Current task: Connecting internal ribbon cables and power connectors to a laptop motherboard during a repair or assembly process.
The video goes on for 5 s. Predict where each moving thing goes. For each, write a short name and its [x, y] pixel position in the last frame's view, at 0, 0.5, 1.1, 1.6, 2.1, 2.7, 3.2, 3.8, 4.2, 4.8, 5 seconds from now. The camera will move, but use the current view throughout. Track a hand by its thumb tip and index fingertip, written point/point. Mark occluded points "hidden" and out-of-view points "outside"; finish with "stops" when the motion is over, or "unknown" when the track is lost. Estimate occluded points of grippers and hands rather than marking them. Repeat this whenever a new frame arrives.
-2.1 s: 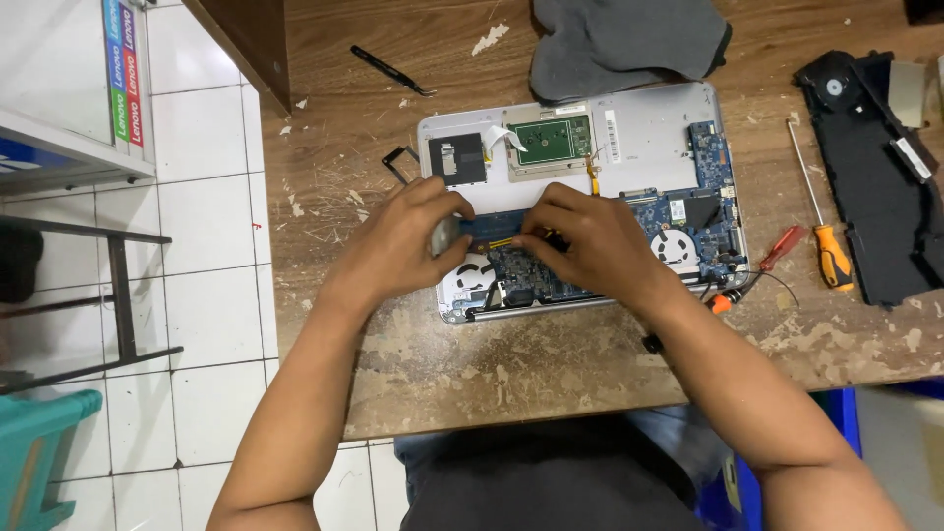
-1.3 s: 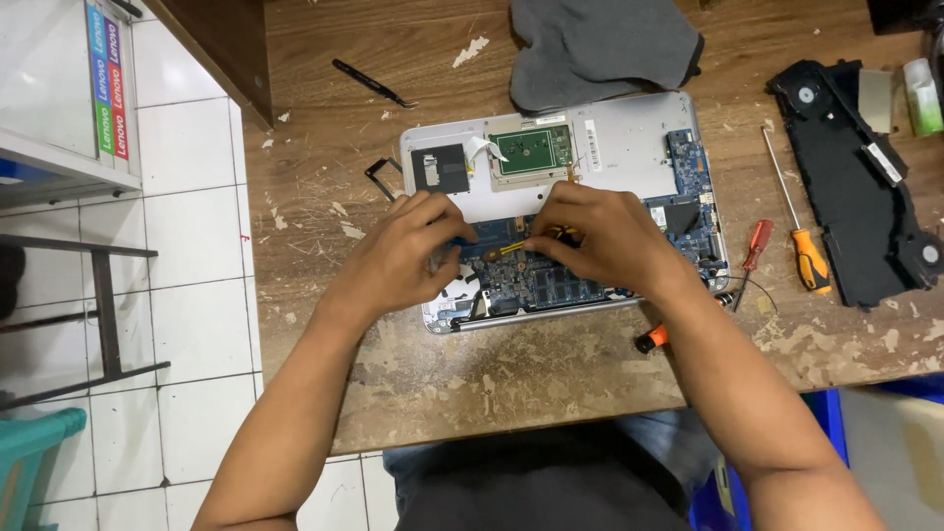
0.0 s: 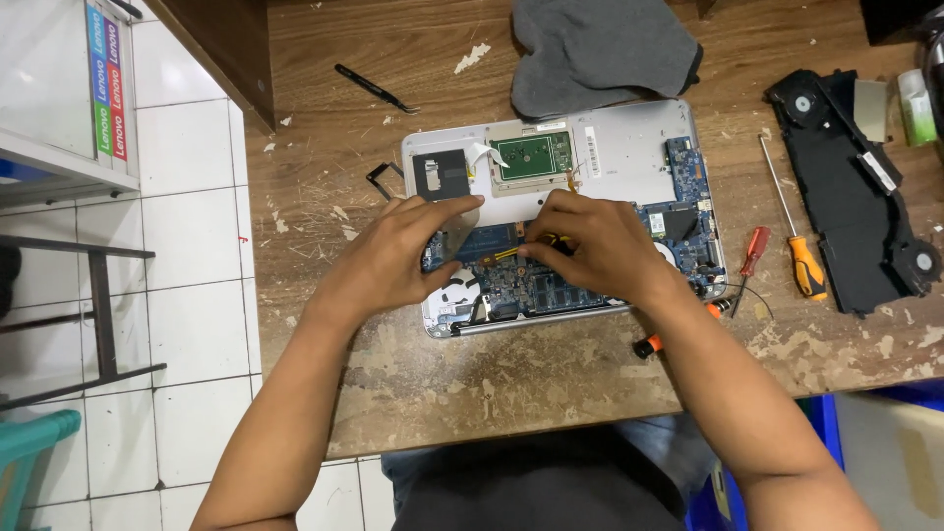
left hand: [452, 268]/[479, 204] [456, 274]/[482, 199] [457, 273]/[482, 206] [461, 270]/[483, 205] [459, 262]/[481, 208] [455, 264]/[467, 237] [452, 262]/[457, 245] stops
right hand: [526, 250]/[529, 245] [529, 246]/[531, 241] [537, 238]/[543, 233] [530, 252]/[534, 244] [529, 256]/[534, 251] [521, 256]/[527, 253] [510, 260]/[515, 260] [509, 259]/[513, 257] [510, 257]/[513, 253] [517, 258]/[525, 253] [520, 253]/[526, 250]

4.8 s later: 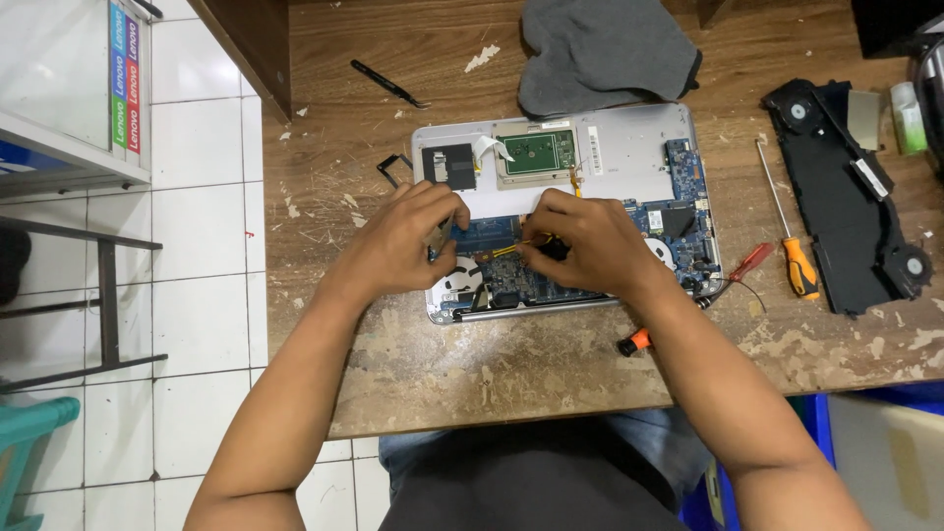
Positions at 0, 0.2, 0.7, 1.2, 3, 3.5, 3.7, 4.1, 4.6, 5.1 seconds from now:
opened silver laptop: [566, 214] [566, 214] [566, 214] [566, 214] [566, 214] [566, 214] [566, 214] [566, 214] [573, 211] [611, 216]
small yellow-handled brush: [533, 243] [534, 240] [542, 243] [545, 239] [542, 232] [540, 230] [540, 227] [543, 239] [543, 226] [534, 215]
left hand: [448, 249]/[461, 232] [450, 251]/[461, 232] [459, 256]/[463, 233] [458, 256]/[461, 235] outside unknown
right hand: [519, 248]/[527, 242] [523, 243]/[528, 240] [529, 248]/[536, 241] [536, 245]/[540, 237] [530, 235]/[535, 232] [526, 235]/[535, 230] [526, 237]/[533, 230] [534, 243]/[542, 240] [541, 229]/[546, 223] [538, 222]/[538, 217]

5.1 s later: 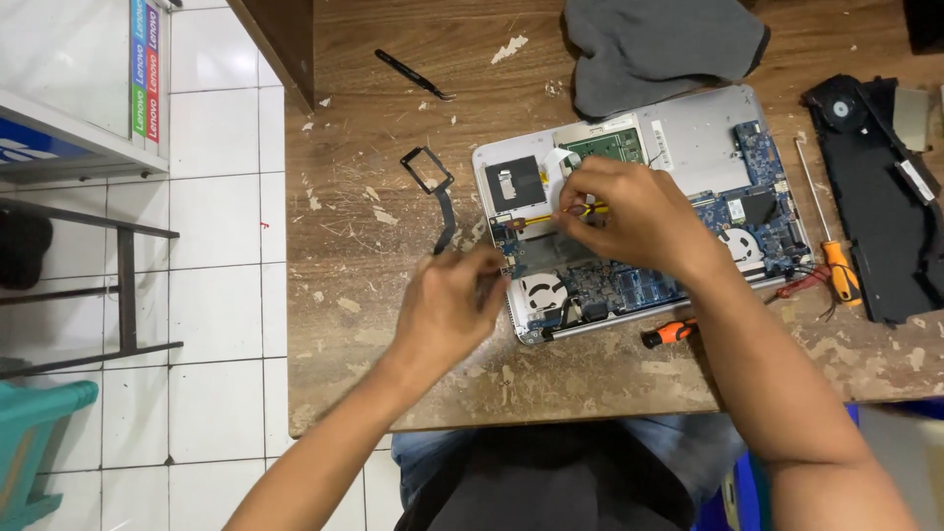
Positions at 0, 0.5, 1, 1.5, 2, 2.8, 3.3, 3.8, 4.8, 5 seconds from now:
small yellow-handled brush: [562, 214] [556, 222] [554, 208] [558, 214] [555, 232] [551, 227] [570, 215] [576, 214] [570, 222] [567, 223]
left hand: [504, 285]/[503, 271] [499, 199]/[510, 190] [498, 250]/[504, 193] [500, 256]/[495, 223] [501, 265]/[494, 224] stops
right hand: [566, 221]/[566, 215] [549, 227]/[553, 222] [550, 208]/[557, 207] [552, 214]/[560, 213] [549, 235]/[557, 232] [542, 228]/[552, 228] [565, 213]/[576, 216] [563, 218]/[575, 218] [559, 223]/[568, 225] [558, 223]/[565, 225]

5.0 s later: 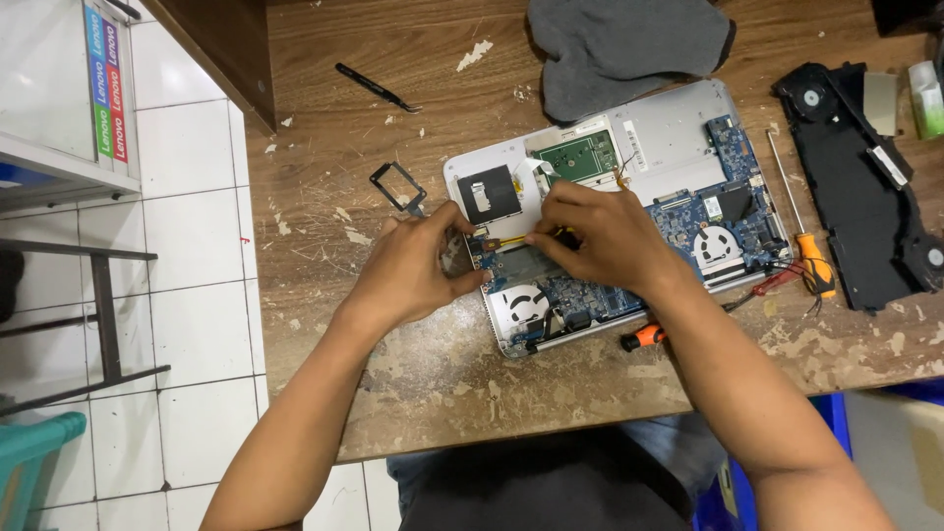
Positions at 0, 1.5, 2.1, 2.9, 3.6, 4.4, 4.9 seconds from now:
small yellow-handled brush: [543, 236] [524, 218] [526, 227] [531, 241] [531, 234] [529, 231] [529, 245]
left hand: [483, 289]/[470, 242] [484, 285]/[471, 234] [485, 292]/[470, 242] [498, 315]/[479, 265] [497, 314]/[477, 261] [496, 311]/[477, 251] [496, 311]/[475, 245]
right hand: [534, 237]/[541, 238] [521, 219]/[515, 218] [518, 230]/[518, 230] [523, 244]/[525, 244] [522, 237]/[523, 236] [520, 235]/[523, 234] [519, 245]/[519, 245]

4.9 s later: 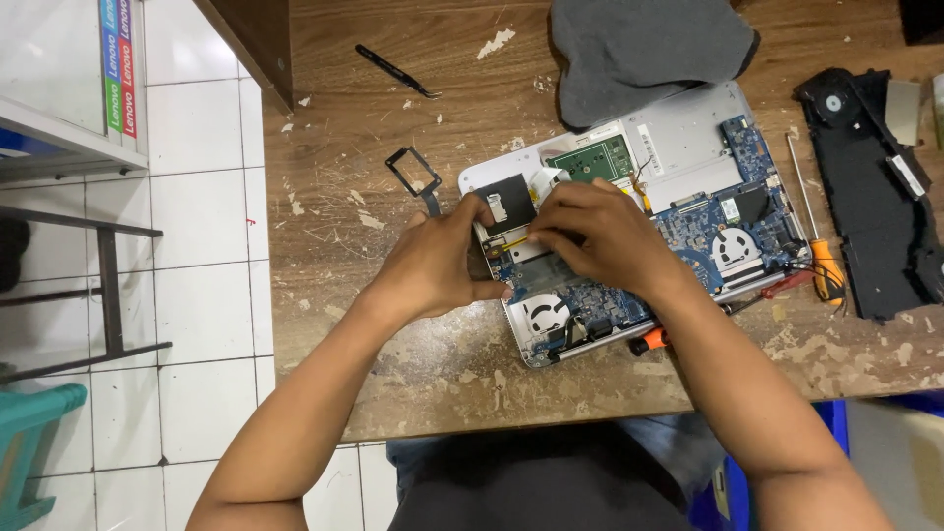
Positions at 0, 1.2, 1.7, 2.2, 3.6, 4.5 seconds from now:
small yellow-handled brush: [543, 235] [547, 234] [563, 235] [563, 230] [552, 228] [549, 236]
grey cloth: [651, 53] [651, 53] [650, 55] hidden [741, 22] [741, 22]
left hand: [506, 299]/[488, 232] [496, 253]/[493, 244] [500, 250]/[489, 251] [493, 249]/[490, 246] [484, 237]/[493, 236] [489, 249]/[495, 242]
right hand: [532, 234]/[532, 234] [534, 244]/[533, 235] [571, 95]/[569, 70] [565, 81]/[573, 73] [555, 234]/[548, 227] [547, 241]/[551, 238]

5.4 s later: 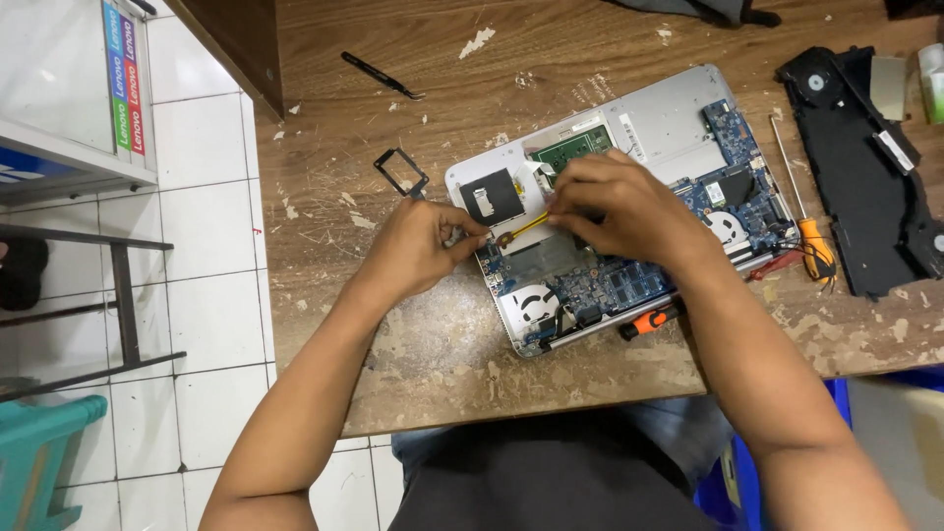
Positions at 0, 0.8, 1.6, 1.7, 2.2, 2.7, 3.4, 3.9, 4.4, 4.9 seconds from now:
opened silver laptop: [622, 211] [625, 210] [627, 212] [626, 211] [625, 213] [623, 211] [622, 211] [546, 148] [519, 131] [506, 126]
small yellow-handled brush: [553, 217] [554, 220] [547, 226] [552, 220] [547, 241] [547, 261] [562, 263] [565, 260] [574, 237] [587, 226]
left hand: [477, 244]/[482, 239] [481, 245]/[487, 239] [482, 245]/[488, 240] [481, 245]/[487, 240] [479, 246]/[484, 240] [462, 255]/[491, 240] [488, 315]/[499, 248] [527, 306]/[499, 257] [543, 276]/[504, 243] [524, 262]/[509, 230]
right hand: [550, 223]/[556, 225] [552, 228]/[556, 227] [545, 233]/[551, 231] [549, 229]/[555, 228] [545, 249]/[547, 241] [547, 267]/[557, 265] [562, 267]/[572, 268] [572, 270]/[581, 262] [587, 244]/[579, 239] [587, 234]/[588, 231]

